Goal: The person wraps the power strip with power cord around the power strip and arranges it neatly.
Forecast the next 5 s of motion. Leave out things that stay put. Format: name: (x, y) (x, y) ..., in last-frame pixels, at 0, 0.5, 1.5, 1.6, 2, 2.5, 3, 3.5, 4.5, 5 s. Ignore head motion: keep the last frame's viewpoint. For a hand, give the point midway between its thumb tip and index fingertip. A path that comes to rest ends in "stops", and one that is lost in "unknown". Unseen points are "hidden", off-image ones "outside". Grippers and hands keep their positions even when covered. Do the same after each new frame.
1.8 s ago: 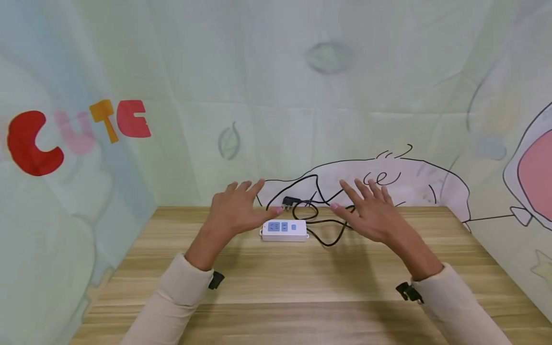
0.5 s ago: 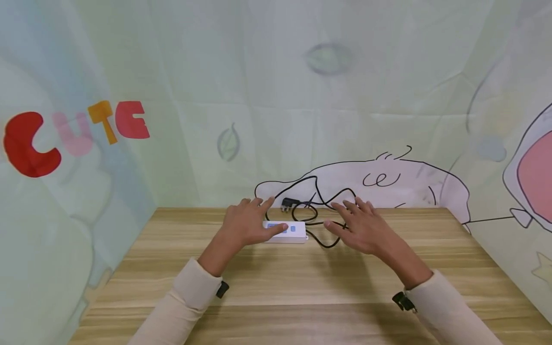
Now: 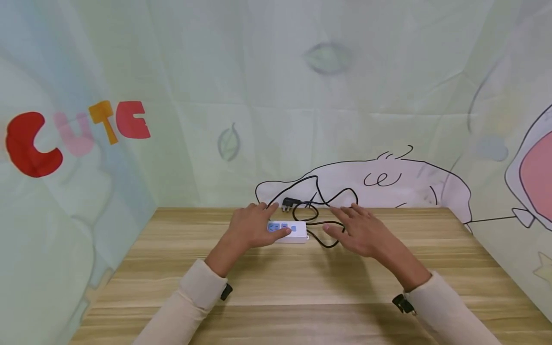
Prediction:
white power strip with black cord: (285, 231) (285, 231) (285, 231) (285, 231) (285, 231) (286, 231) (287, 230) (287, 229) (297, 221) (297, 229)
left hand: (273, 217) (275, 222) (277, 228) (278, 229) (277, 230) (278, 229) (276, 230) (276, 229) (287, 226) (288, 229)
right hand: (317, 216) (315, 223) (316, 236) (316, 237) (317, 243) (322, 246) (320, 251) (322, 245) (303, 240) (300, 243)

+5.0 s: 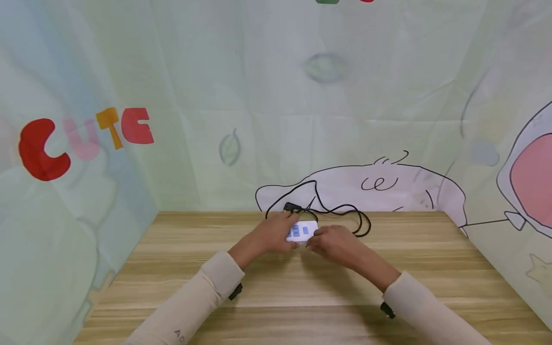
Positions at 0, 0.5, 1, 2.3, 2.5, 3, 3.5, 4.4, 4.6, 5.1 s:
white power strip with black cord: (297, 231) (296, 236) (297, 238) (302, 228) (303, 223) (299, 214) (300, 214) (298, 212) (295, 215) (296, 225)
left hand: (288, 232) (286, 240) (288, 239) (295, 229) (295, 224) (291, 215) (291, 214) (284, 215) (281, 216) (284, 224)
right hand: (299, 246) (300, 244) (299, 236) (304, 215) (304, 217) (301, 227) (300, 230) (305, 241) (307, 240) (297, 227)

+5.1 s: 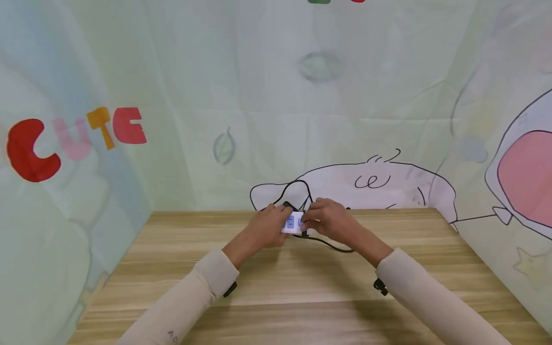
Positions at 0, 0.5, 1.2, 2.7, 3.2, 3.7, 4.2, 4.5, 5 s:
white power strip with black cord: (291, 223) (294, 228) (297, 222) (292, 206) (288, 202) (289, 201) (284, 197) (281, 200) (288, 213)
left hand: (279, 223) (283, 227) (286, 220) (282, 206) (277, 206) (277, 205) (271, 201) (269, 204) (276, 214)
right hand: (292, 225) (294, 217) (298, 201) (296, 213) (293, 217) (295, 221) (300, 218) (297, 211) (289, 211)

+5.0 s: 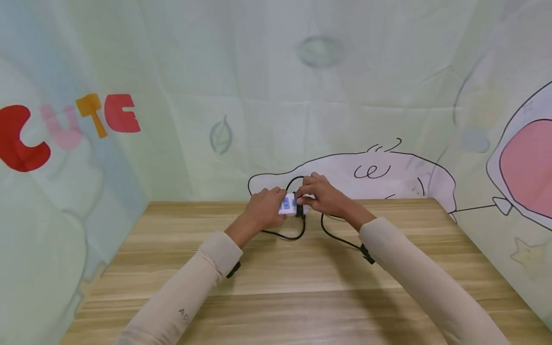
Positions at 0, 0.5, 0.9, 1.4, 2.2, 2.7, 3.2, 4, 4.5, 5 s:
white power strip with black cord: (286, 204) (293, 210) (296, 201) (292, 190) (288, 189) (286, 190) (279, 192) (285, 207) (290, 208) (291, 201)
left hand: (275, 205) (285, 210) (288, 202) (284, 192) (281, 193) (275, 193) (267, 196) (273, 206) (281, 209) (284, 204)
right hand: (287, 202) (290, 193) (297, 186) (298, 177) (292, 192) (286, 201) (290, 219) (288, 198) (289, 190) (290, 191)

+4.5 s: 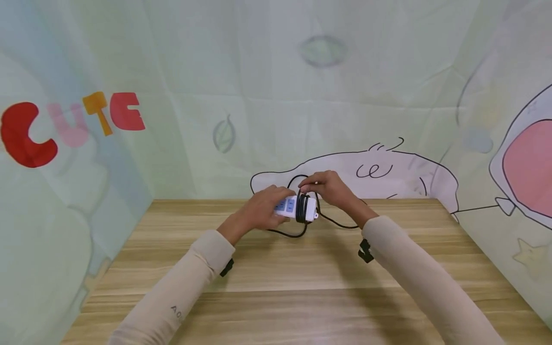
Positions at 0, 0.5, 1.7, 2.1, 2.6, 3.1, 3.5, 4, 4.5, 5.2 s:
white power strip with black cord: (291, 206) (291, 199) (270, 176) (269, 180) (274, 192) (285, 205) (291, 212) (293, 215) (296, 211) (293, 194)
left hand: (282, 207) (284, 202) (264, 180) (261, 183) (262, 195) (273, 206) (279, 212) (282, 215) (286, 210) (285, 195)
right hand: (290, 188) (291, 189) (305, 216) (301, 217) (298, 217) (296, 206) (289, 197) (287, 194) (291, 188) (297, 203)

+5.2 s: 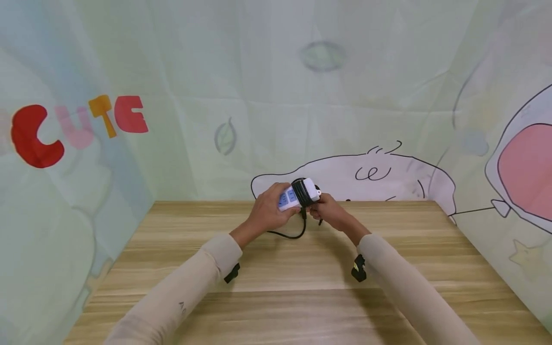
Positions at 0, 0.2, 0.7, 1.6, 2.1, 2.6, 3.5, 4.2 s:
white power strip with black cord: (293, 196) (291, 191) (289, 193) (283, 188) (282, 194) (292, 209) (298, 215) (293, 194)
left hand: (285, 196) (283, 194) (281, 197) (274, 190) (272, 196) (284, 209) (290, 213) (283, 193)
right hand: (297, 205) (293, 207) (289, 210) (292, 216) (292, 211) (286, 200) (293, 197) (293, 208)

